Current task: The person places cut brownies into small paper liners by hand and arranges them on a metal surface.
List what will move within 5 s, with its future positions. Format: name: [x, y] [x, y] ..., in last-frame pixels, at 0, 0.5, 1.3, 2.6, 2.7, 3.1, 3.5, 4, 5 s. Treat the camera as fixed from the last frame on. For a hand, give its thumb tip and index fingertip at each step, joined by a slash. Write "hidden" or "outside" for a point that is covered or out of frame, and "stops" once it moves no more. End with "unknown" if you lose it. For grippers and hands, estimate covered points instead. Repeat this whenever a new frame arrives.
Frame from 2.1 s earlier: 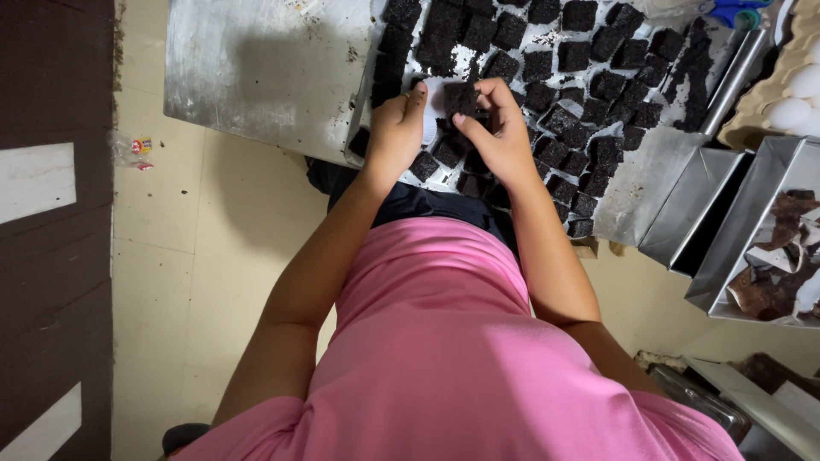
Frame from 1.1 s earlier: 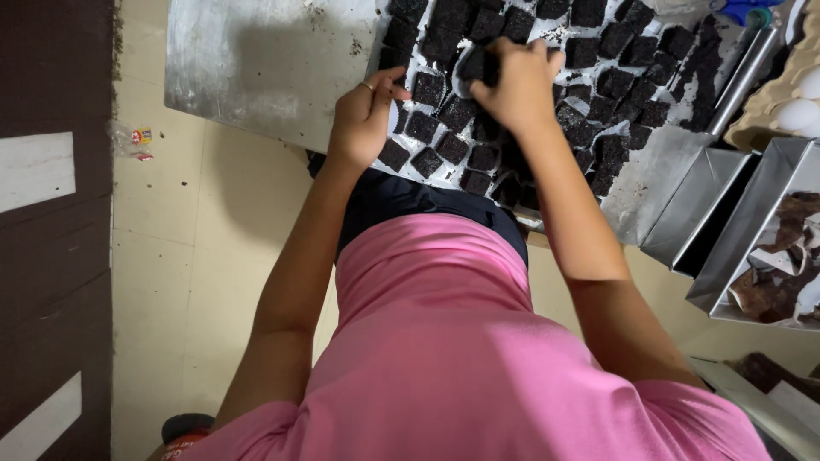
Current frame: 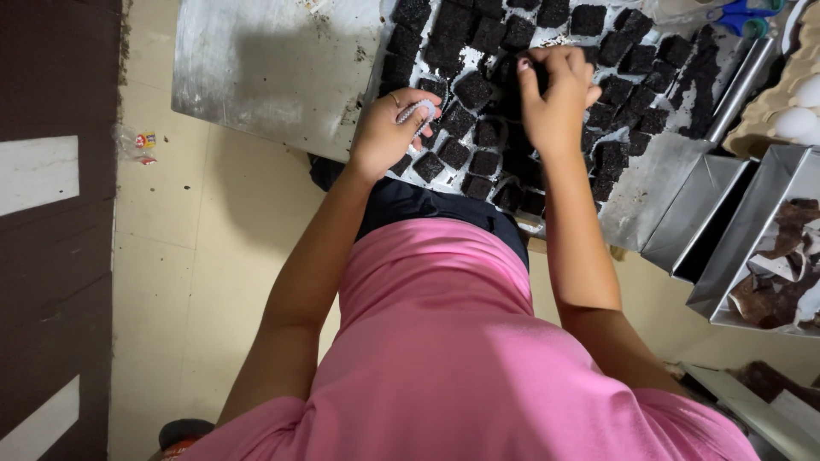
stack of white paper liners: [418, 114] [415, 113] [387, 90] [401, 91] [404, 93] [412, 101] [418, 114] [398, 113] [381, 102]
dark brownie square: [443, 53] [443, 53] [433, 51] [447, 95] [443, 94] [433, 83] [441, 90] [459, 49] [424, 66]
left hand: [428, 109]/[438, 102] [429, 103]/[424, 107] [385, 92]/[385, 84] [409, 89]/[409, 81] [413, 88]/[413, 82] [417, 79]/[419, 91] [414, 74]/[417, 105] [392, 75]/[414, 88] [391, 95]/[399, 86]
right hand: [523, 66]/[531, 59] [508, 69]/[510, 65] [443, 47]/[431, 39] [455, 111]/[459, 78] [450, 109]/[452, 78] [444, 93]/[449, 65] [450, 98]/[458, 77] [471, 53]/[476, 46] [486, 33]/[498, 20]

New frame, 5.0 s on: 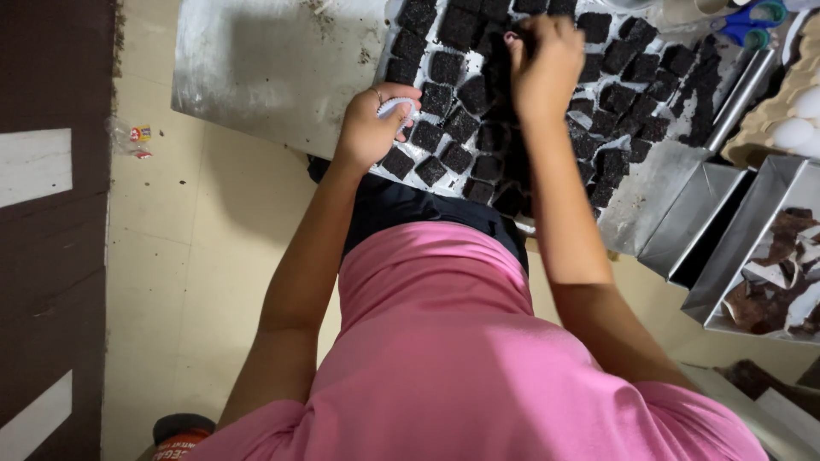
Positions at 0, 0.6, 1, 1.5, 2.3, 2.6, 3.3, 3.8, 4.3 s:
stack of white paper liners: [398, 110] [403, 101] [407, 101] [407, 98] [420, 103] [433, 112] [444, 121] [444, 113] [434, 121]
dark brownie square: [495, 41] [495, 41] [489, 53] [530, 40] [497, 117] [472, 122] [476, 115] [463, 98] [474, 117]
left hand: [409, 104]/[416, 95] [404, 97]/[401, 86] [409, 99]/[404, 89] [407, 96]/[405, 83] [420, 99]/[417, 91] [434, 104]/[430, 100] [442, 95]/[449, 110] [441, 92]/[448, 98] [438, 95]/[450, 105]
right hand: [506, 44]/[518, 32] [493, 69]/[516, 33] [478, 73]/[507, 39] [516, 64]/[527, 33] [491, 135]/[499, 89] [469, 141]/[478, 97] [470, 132]/[487, 97] [457, 120]/[460, 97] [469, 135]/[476, 100]

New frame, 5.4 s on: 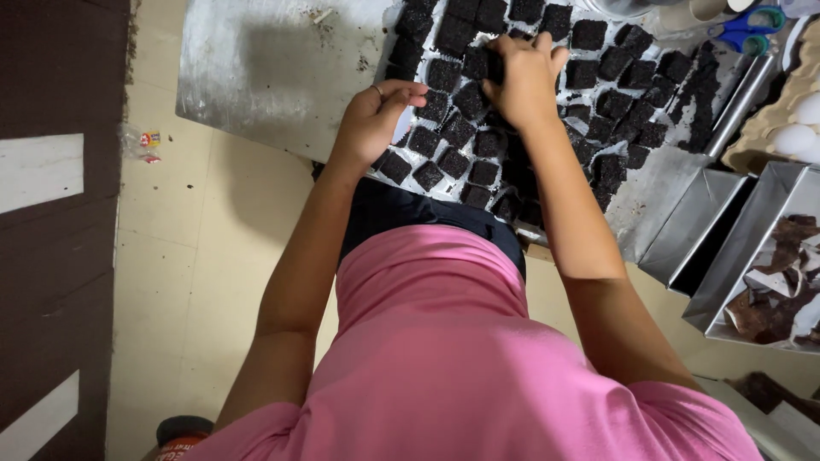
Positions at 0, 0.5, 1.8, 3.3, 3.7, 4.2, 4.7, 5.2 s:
stack of white paper liners: [402, 122] [399, 114] [391, 110] [405, 116] [413, 112] [419, 117] [414, 115] [410, 93]
dark brownie square: [454, 36] [454, 36] [458, 39] [533, 108] [483, 125] [454, 113] [451, 109] [450, 64]
left hand: [405, 93]/[420, 91] [404, 100]/[418, 93] [397, 100]/[411, 88] [412, 103]/[412, 106] [415, 107]/[410, 111] [430, 109]/[429, 102] [425, 98]/[425, 104] [427, 73]/[430, 59]
right hand: [488, 88]/[495, 48] [503, 45]/[481, 29] [480, 38]/[467, 19] [536, 108]/[533, 88] [503, 120]/[492, 135] [471, 109]/[449, 115] [456, 112]/[451, 104] [464, 73]/[464, 58]

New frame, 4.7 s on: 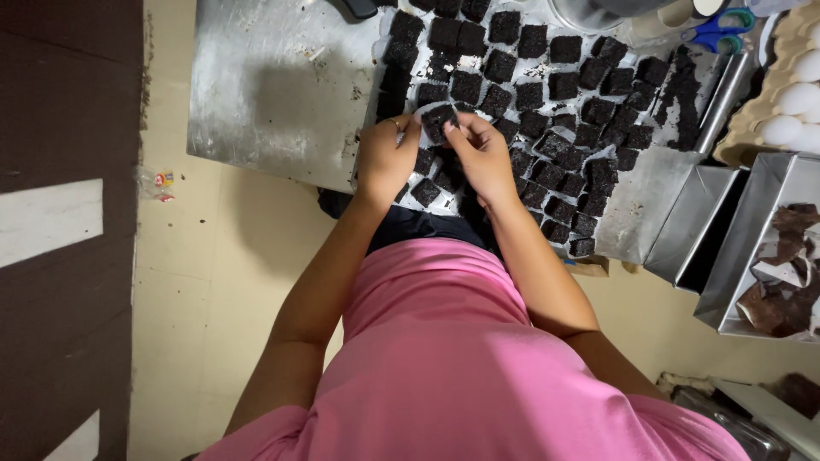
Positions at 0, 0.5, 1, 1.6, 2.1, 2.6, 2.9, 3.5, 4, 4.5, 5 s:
stack of white paper liners: [407, 133] [403, 113] hidden hidden hidden [362, 85] [367, 89] [370, 91] [371, 92] [373, 97] [386, 107]
dark brownie square: [439, 123] [439, 90] [434, 57] [431, 55] [426, 65] stops
dark brownie square: [471, 38] [471, 38] [471, 38] [471, 38] [471, 38] [471, 38] [471, 38] [471, 38] [474, 38] [482, 37] [522, 52]
left hand: [417, 116]/[418, 122] [417, 93]/[419, 81] [428, 60]/[418, 53] [429, 54]/[416, 55] [401, 33]/[394, 27] [375, 73]/[369, 54] [379, 77]/[378, 57] [378, 79]/[381, 60] [378, 80]/[382, 61] [379, 84]/[382, 64] [385, 100]/[395, 78]
right hand: [448, 127]/[443, 120] [453, 90]/[452, 77] [443, 50]/[457, 46] [438, 53]/[448, 51] [432, 47]/[448, 56] [480, 53]/[491, 14] [479, 58]/[486, 20] [478, 58]/[490, 8] [475, 54]/[485, 16] [473, 57]/[489, 17] [523, 77]/[520, 13]

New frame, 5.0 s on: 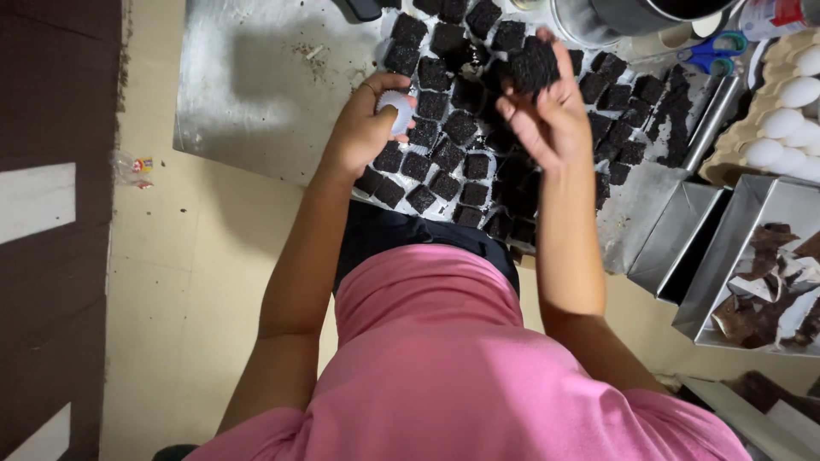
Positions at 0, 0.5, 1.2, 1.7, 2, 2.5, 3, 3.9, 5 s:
stack of white paper liners: [396, 111] [402, 127] [411, 136] [412, 135] [412, 134] [420, 150] [390, 142] [391, 121] [391, 121]
dark brownie square: [533, 64] [513, 139] [481, 150] [430, 152] [439, 144] [455, 143] [471, 57] hidden hidden
left hand: [396, 105]/[407, 83] [414, 122]/[425, 124] [427, 130]/[421, 132] [426, 149]/[429, 138] [429, 134]/[423, 143] [423, 125]/[429, 138] [393, 115]/[410, 116] [407, 117]/[410, 109] [405, 117]/[411, 106]
right hand: [542, 95]/[541, 30] [500, 160]/[516, 114] [485, 154]/[482, 131] [427, 166]/[445, 137] [438, 158]/[454, 132] [458, 154]/[467, 129] [469, 76]/[483, 43] [459, 56]/[475, 17] [460, 52]/[466, 15]

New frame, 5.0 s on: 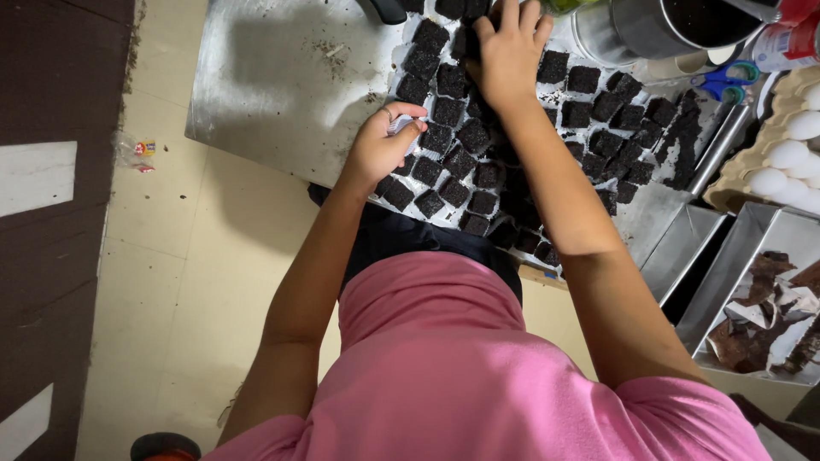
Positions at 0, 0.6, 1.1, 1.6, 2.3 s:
stack of white paper liners: [404, 128] [399, 133] [402, 147] [407, 151] [407, 173]
dark brownie square: [465, 44] [513, 53] [508, 125] [431, 153] [442, 149]
left hand: [418, 125]/[424, 114] [400, 130]/[415, 116] [413, 142]/[421, 144] [410, 146]/[416, 151] [412, 148]/[420, 158]
right hand: [475, 63]/[483, 27] [512, 74]/[517, 41] [535, 149]/[516, 150] [429, 180]/[431, 161] [444, 157]/[445, 161]

